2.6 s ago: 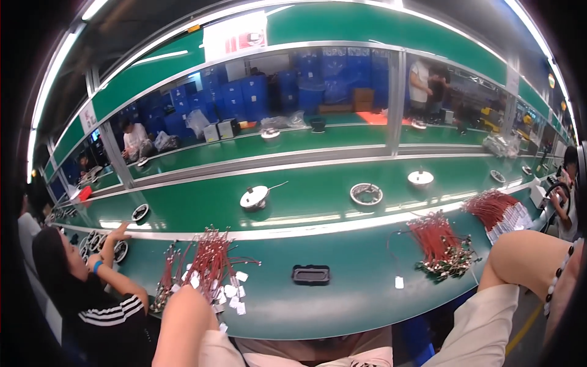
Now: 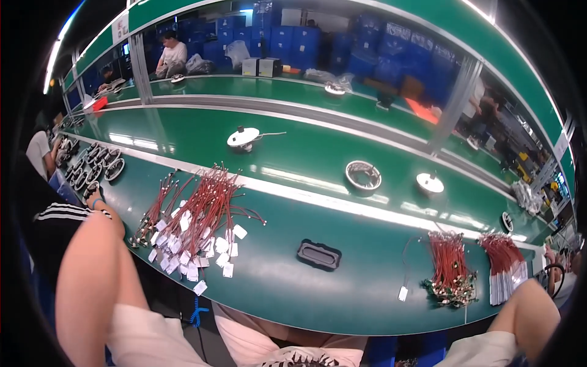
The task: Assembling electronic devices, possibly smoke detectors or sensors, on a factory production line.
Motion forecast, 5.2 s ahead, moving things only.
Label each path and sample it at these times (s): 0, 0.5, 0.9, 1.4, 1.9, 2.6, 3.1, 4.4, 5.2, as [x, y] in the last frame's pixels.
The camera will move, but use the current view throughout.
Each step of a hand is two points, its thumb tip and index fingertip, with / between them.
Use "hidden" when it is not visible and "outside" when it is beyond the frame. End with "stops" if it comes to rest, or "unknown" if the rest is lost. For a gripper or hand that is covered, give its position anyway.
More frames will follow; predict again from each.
white round camera module: [243, 139] [243, 139] [243, 139] [228, 132] [268, 167] [267, 207] [283, 201] stops
white round camera module: [429, 183] [429, 183] [429, 183] [429, 183] [429, 183] [401, 176] [411, 159] [393, 290] [393, 290]

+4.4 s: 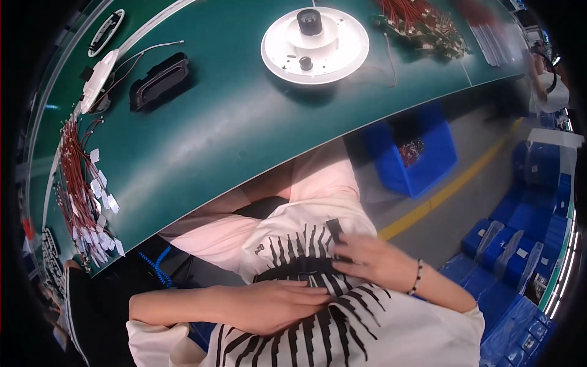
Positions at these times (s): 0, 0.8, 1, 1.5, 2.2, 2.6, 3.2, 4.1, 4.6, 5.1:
left hand: [300, 317]/[326, 304] [337, 266]/[341, 256] [343, 254]/[339, 247] [340, 241]/[334, 238] [396, 262]/[389, 250] [390, 259]/[383, 251] [396, 255]/[390, 248] [398, 230]/[395, 222] [255, 283]/[272, 254] unknown
right hand: [357, 266]/[340, 251] [366, 285]/[359, 271] [369, 284]/[364, 278] [427, 265]/[430, 265] [474, 216]/[476, 217] [470, 218]/[472, 224] [438, 220]/[435, 224] [437, 188]/[437, 183] [426, 169]/[419, 139] [492, 271]/[472, 228]

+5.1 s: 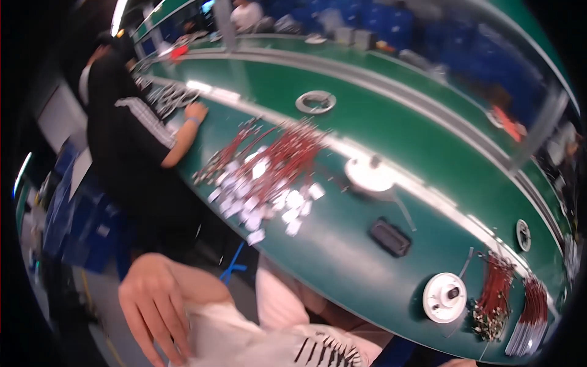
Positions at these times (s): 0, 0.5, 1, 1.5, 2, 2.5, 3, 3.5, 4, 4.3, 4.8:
blue antistatic strap with coiled cord: [231, 270] [231, 270] [235, 281] [237, 281] [193, 249] [238, 302] [183, 343] [296, 315] [304, 347] [330, 348] [308, 298]
left hand: [152, 338]/[173, 362] [287, 366]/[299, 364] [225, 296]/[225, 296] [238, 307]/[235, 301] [242, 313]/[239, 308] [219, 300]/[218, 294] [200, 297]/[197, 298] [205, 301]/[216, 293] [281, 324]/[299, 301] [304, 350]/[316, 341] [308, 296]/[312, 291]
right hand: outside outside [254, 287]/[253, 282] [227, 278]/[226, 270] [200, 303]/[198, 300] [236, 295]/[240, 296] [251, 357]/[235, 354] [263, 355]/[263, 356] [343, 315]/[333, 333] [369, 267]/[364, 277] [317, 310]/[314, 303]

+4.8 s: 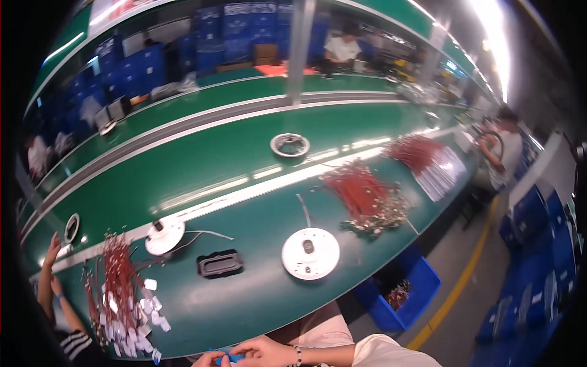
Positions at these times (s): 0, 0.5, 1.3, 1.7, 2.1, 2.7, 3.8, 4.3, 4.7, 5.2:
white round camera module: [165, 236] [165, 236] [165, 236] [165, 236] [165, 236] [165, 236] [168, 232] [143, 297] [145, 331] [139, 318]
black rectangular plastic fixture: [220, 264] [220, 264] [220, 264] [220, 264] [220, 264] [220, 264] [220, 264] [220, 264] [220, 264] [218, 245]
blue antistatic strap with coiled cord: [229, 358] [230, 319] [223, 322] [220, 336] [224, 345] [214, 330] hidden hidden hidden hidden
left hand: [225, 357]/[223, 352] [224, 345]/[226, 338] [227, 319]/[224, 306] [239, 303]/[221, 281] [202, 287]/[208, 274] [195, 274]/[199, 264] [170, 251]/[165, 242] [128, 315]/[126, 305] [137, 354]/[132, 344] [127, 342]/[122, 332]
right hand: [240, 360]/[236, 356] [236, 305]/[238, 317] [237, 339]/[237, 336] [235, 357]/[235, 354] [242, 345]/[241, 339] [228, 322]/[230, 320] [275, 214]/[269, 220] [329, 282]/[344, 260] [341, 252]/[365, 227] [239, 261]/[227, 227]

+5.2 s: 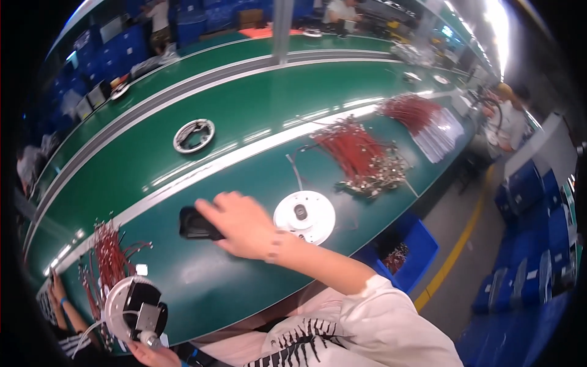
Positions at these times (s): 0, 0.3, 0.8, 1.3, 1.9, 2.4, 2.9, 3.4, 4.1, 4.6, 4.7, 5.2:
white round camera module: [136, 312] [137, 295] [150, 296] [187, 281] [210, 296] [239, 284] [253, 283] [240, 282] [243, 277] [237, 284] [240, 283] hidden
white round camera module: [305, 217] [305, 217] [305, 217] [302, 219] [179, 214] stops
black rectangular plastic fixture: [200, 223] [424, 165] stops
left hand: [129, 340]/[123, 330] [132, 324]/[125, 318] [142, 326]/[133, 315] [171, 304]/[174, 293] [192, 312]/[195, 309] [220, 296]/[222, 294] [239, 287]/[238, 279] [222, 269]/[224, 258] [229, 265]/[222, 251] [205, 267]/[188, 246] [206, 263]/[184, 242] [194, 259]/[184, 246]
right hand: [225, 237]/[207, 201] [413, 167]/[428, 158] [421, 162]/[440, 155] [331, 215]/[328, 210] [195, 207]/[201, 203] [243, 260]/[234, 254] [232, 266]/[224, 261] [229, 225]/[239, 250] [227, 233]/[227, 246] [225, 251]/[226, 257] [230, 247]/[231, 252] [226, 255]/[225, 253]

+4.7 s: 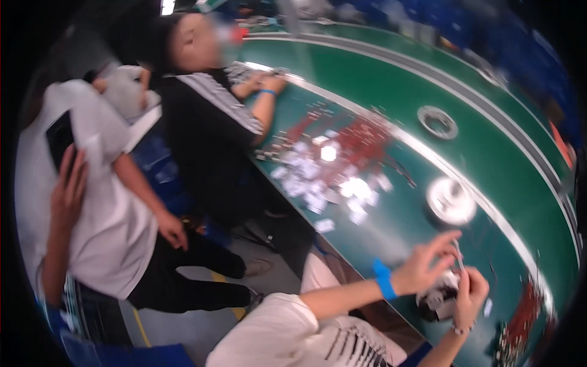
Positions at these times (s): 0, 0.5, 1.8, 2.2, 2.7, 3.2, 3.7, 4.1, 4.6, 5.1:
left hand: [449, 260]/[458, 232] [453, 251]/[461, 236] [449, 283]/[457, 275] [427, 273]/[434, 265] [426, 273]/[437, 262] [426, 274]/[437, 263] [429, 277]/[439, 266] [428, 276]/[439, 265] [431, 282]/[439, 269] [433, 283]/[443, 270]
right hand: [463, 273]/[458, 275] [458, 273]/[457, 270] [467, 286]/[466, 283] [471, 287]/[468, 286] [457, 293]/[457, 296] [457, 293]/[459, 297] [460, 294]/[461, 296] [458, 288]/[458, 289] stops

